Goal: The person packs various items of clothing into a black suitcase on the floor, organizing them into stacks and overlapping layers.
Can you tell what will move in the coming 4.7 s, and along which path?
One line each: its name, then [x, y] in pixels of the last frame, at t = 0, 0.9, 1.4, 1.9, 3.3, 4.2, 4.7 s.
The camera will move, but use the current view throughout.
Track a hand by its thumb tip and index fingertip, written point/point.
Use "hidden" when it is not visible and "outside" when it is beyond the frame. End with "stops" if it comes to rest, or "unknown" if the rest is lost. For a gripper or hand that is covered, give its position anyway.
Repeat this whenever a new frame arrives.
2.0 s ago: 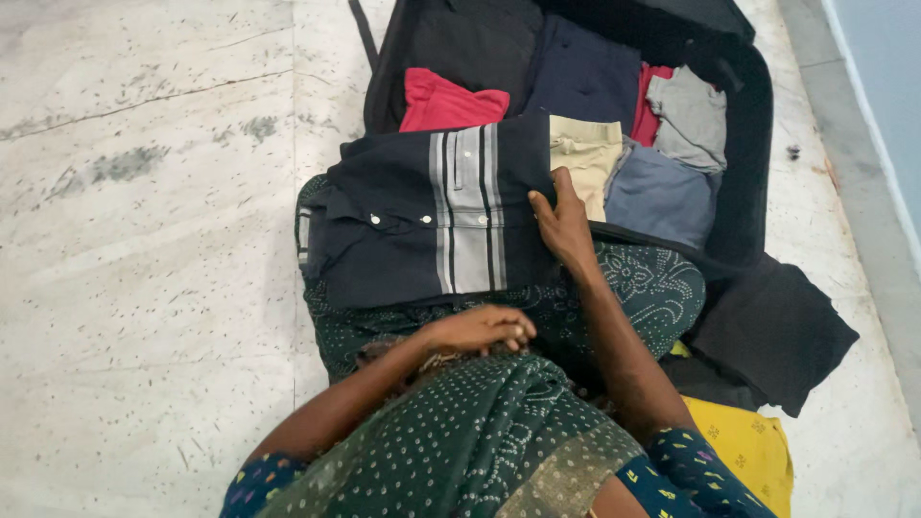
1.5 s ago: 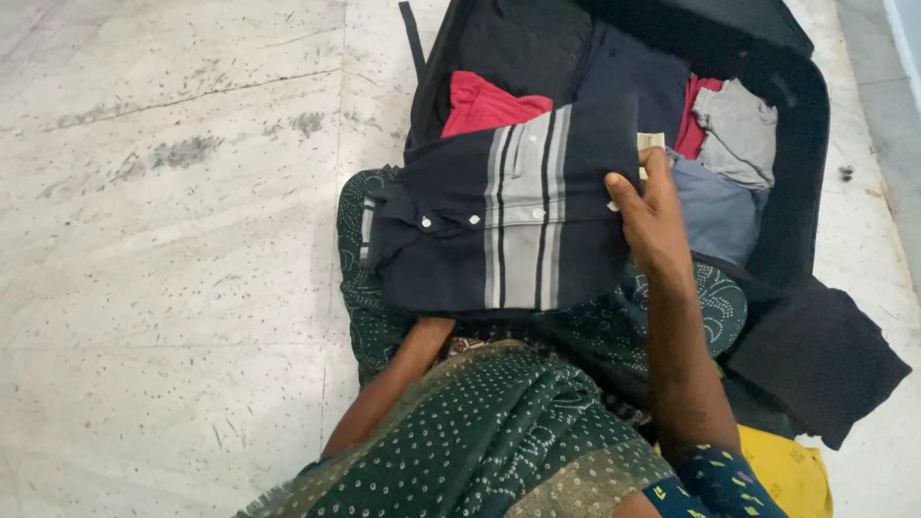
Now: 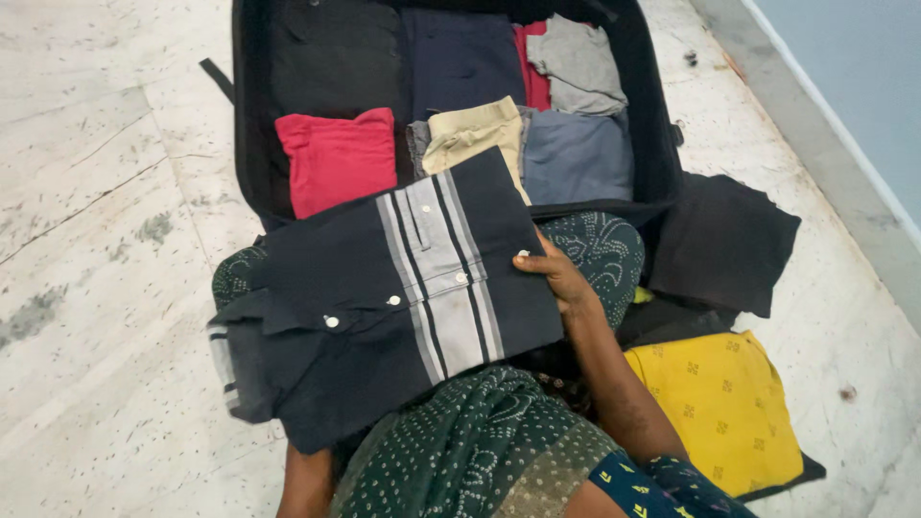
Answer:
navy shirt with grey stripes: [396, 295] [415, 303] [439, 292] [426, 298] [415, 46] [371, 27] [383, 46]
left hand: [333, 359]/[344, 334] [302, 356]/[310, 332] [312, 335]/[314, 312] [305, 359]/[307, 327] [264, 6]/outside outside [348, 17]/outside
right hand: [517, 262]/[510, 220] [530, 277]/[524, 236] [567, 274]/[558, 234] [553, 273]/[544, 234] [542, 49]/[538, 9] [424, 6]/outside [417, 36]/[432, 8]

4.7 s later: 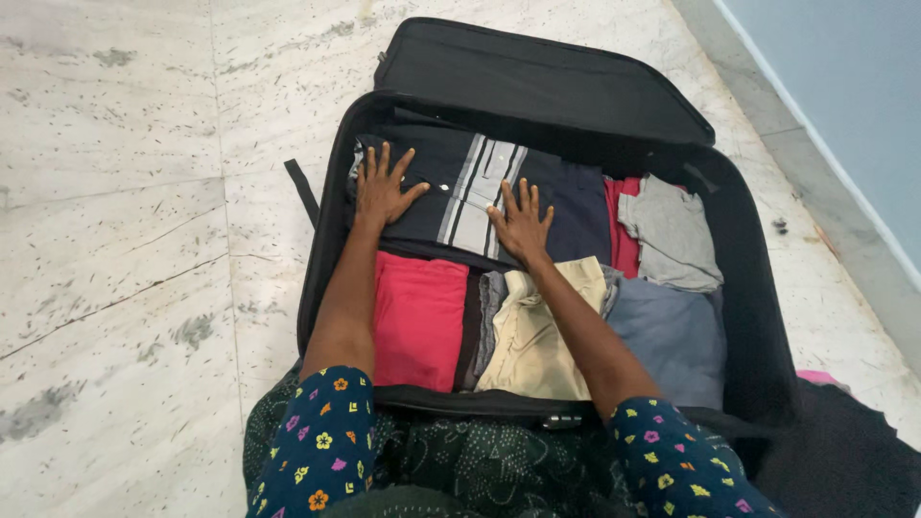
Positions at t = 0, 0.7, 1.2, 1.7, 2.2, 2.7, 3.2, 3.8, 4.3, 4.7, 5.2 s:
navy shirt with grey stripes: [453, 191] [431, 192] [423, 181] stops
dark brown folded garment: [842, 453] [842, 453] [842, 453] [842, 453] [792, 447] [770, 434] [778, 441] [784, 448] [817, 457] [767, 410] [579, 481]
left hand: [427, 187]/[409, 148] [439, 228]/[431, 194] [499, 321]/[506, 270] [481, 327]/[491, 296] [423, 388]/[431, 351] [424, 404]/[433, 360] [432, 432]/[441, 387] [425, 447]/[432, 401] [424, 448]/[434, 402] [460, 405]/[511, 369] [481, 427]/[524, 427]
right hand: [488, 208]/[506, 181] [453, 265]/[460, 230] outside outside [822, 423]/[812, 380] [791, 421]/[799, 382] [788, 413]/[790, 378] [793, 422]/[813, 382] [840, 440]/[837, 424] [911, 442]/[883, 409] [642, 451]/[617, 443]

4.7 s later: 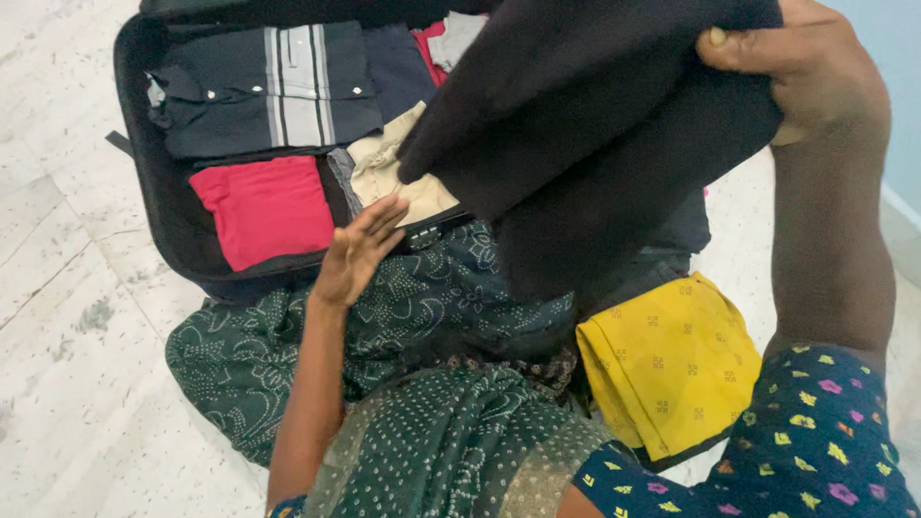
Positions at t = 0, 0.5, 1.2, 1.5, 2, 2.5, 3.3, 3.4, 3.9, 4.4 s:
dark brown folded garment: [597, 122] [494, 275] [465, 233] [442, 50] [407, 34] [396, 23] [415, 45] [412, 47] [403, 48] [403, 48]
left hand: [347, 235]/[397, 200] [399, 271]/[442, 260] [407, 236]/[411, 214] [382, 66]/[390, 48] [370, 42]/[316, 20] [390, 91]/[381, 57] [416, 34]/outside [417, 35]/outside [418, 108]/[402, 75] [500, 132]/[528, 95]
right hand: [699, 93]/[680, 81] [539, 233]/[522, 239] [537, 198]/[521, 179] [518, 40]/[509, 4] [455, 47]/[459, 16] [435, 87]/[424, 72] [414, 29]/outside [412, 28]/outside [459, 105]/[456, 80] [676, 188]/[698, 171]

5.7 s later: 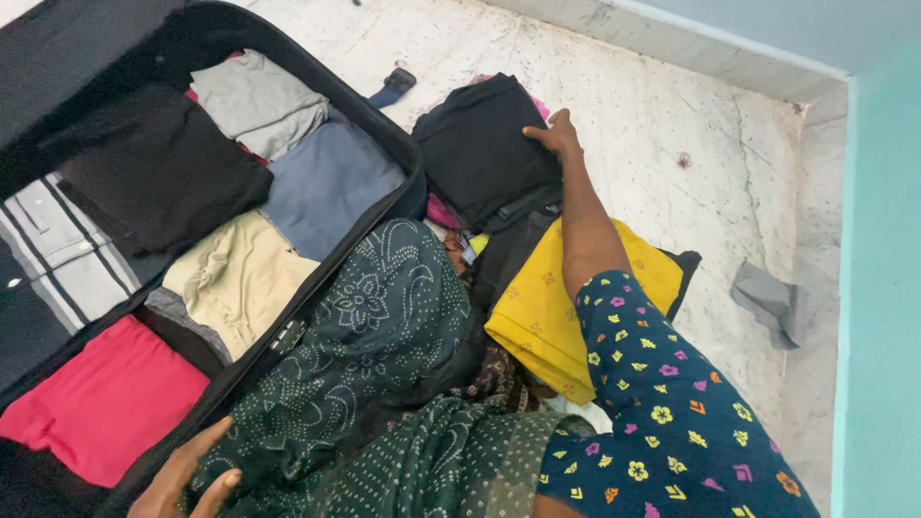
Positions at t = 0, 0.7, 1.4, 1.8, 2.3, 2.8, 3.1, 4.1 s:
black folded garment: [485, 147] [485, 149] [475, 145] [461, 161] [464, 107] [168, 239] [217, 340] [206, 107]
left hand: [234, 471]/[220, 425] [242, 479]/[227, 430] [239, 495]/[223, 448] [240, 491]/[221, 442] [288, 472]/[279, 415] [155, 408]/[207, 302] [195, 411]/[180, 365] [261, 157]/[214, 124]
right hand: [519, 126]/[550, 115] [522, 125]/[543, 117] [498, 116]/[504, 90] [465, 136]/[473, 124] [487, 45]/[479, 30] [252, 95]/[236, 86] [260, 214]/[240, 199] [255, 107]/[254, 71]

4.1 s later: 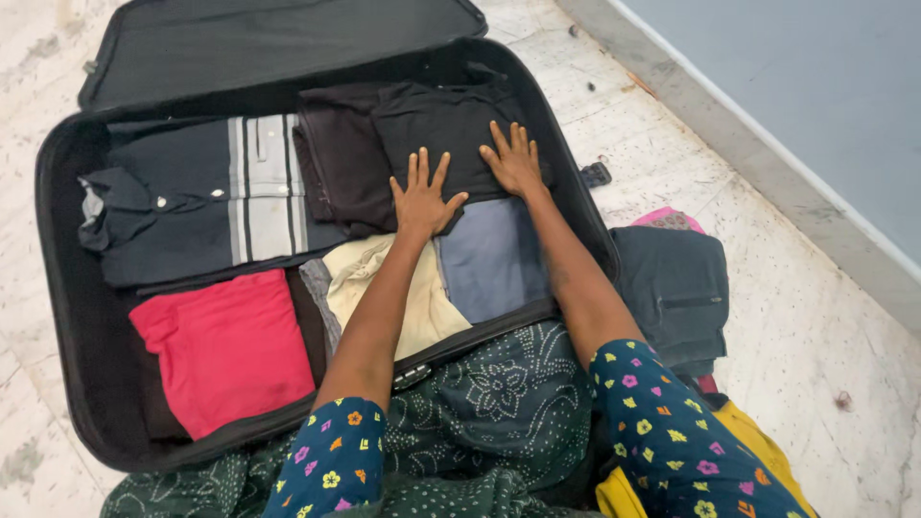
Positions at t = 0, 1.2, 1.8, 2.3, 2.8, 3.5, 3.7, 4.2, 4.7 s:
black folded garment: [453, 141] [417, 189] stops
dark teal folded pants with zip pocket: [672, 295] [646, 277] [658, 287] [743, 320] [503, 369] [389, 418] [376, 322] [289, 282] [261, 269]
left hand: [468, 197]/[446, 153] [440, 386]/[444, 330] [346, 458]/[345, 401] [306, 517]/[297, 455] [320, 406]/[385, 361] [332, 483]/[287, 448] [293, 406]/[220, 364] [235, 319]/[186, 276] [198, 289]/[165, 251]
right hand: [481, 150]/[495, 119] [639, 234]/[623, 201] [673, 254]/[672, 228] [781, 326]/[782, 300] [602, 324]/[605, 276] [454, 396]/[446, 344] [464, 339]/[467, 272] [362, 297]/[361, 266] [337, 277]/[333, 255]

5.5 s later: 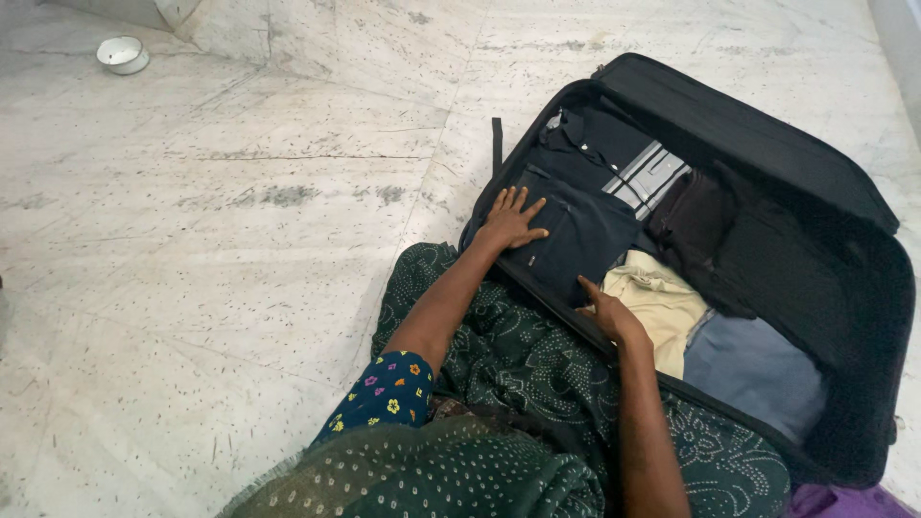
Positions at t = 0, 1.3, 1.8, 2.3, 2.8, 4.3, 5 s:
dark teal folded pants with zip pocket: [564, 237] [547, 242] [539, 243] [550, 245] [547, 241] [534, 243] [532, 249]
left hand: [548, 233]/[543, 198] [530, 239]/[518, 204] [519, 226]/[504, 194] [504, 226]/[490, 207] [506, 220]/[511, 194] [499, 289]/[491, 222] [486, 280]/[488, 225]
right hand: [580, 312]/[582, 277] [553, 316]/[563, 288] [567, 304]/[570, 308] [596, 256]/[599, 256] [548, 199]/[558, 173] [536, 233]/[550, 201] [529, 314]/[519, 307]

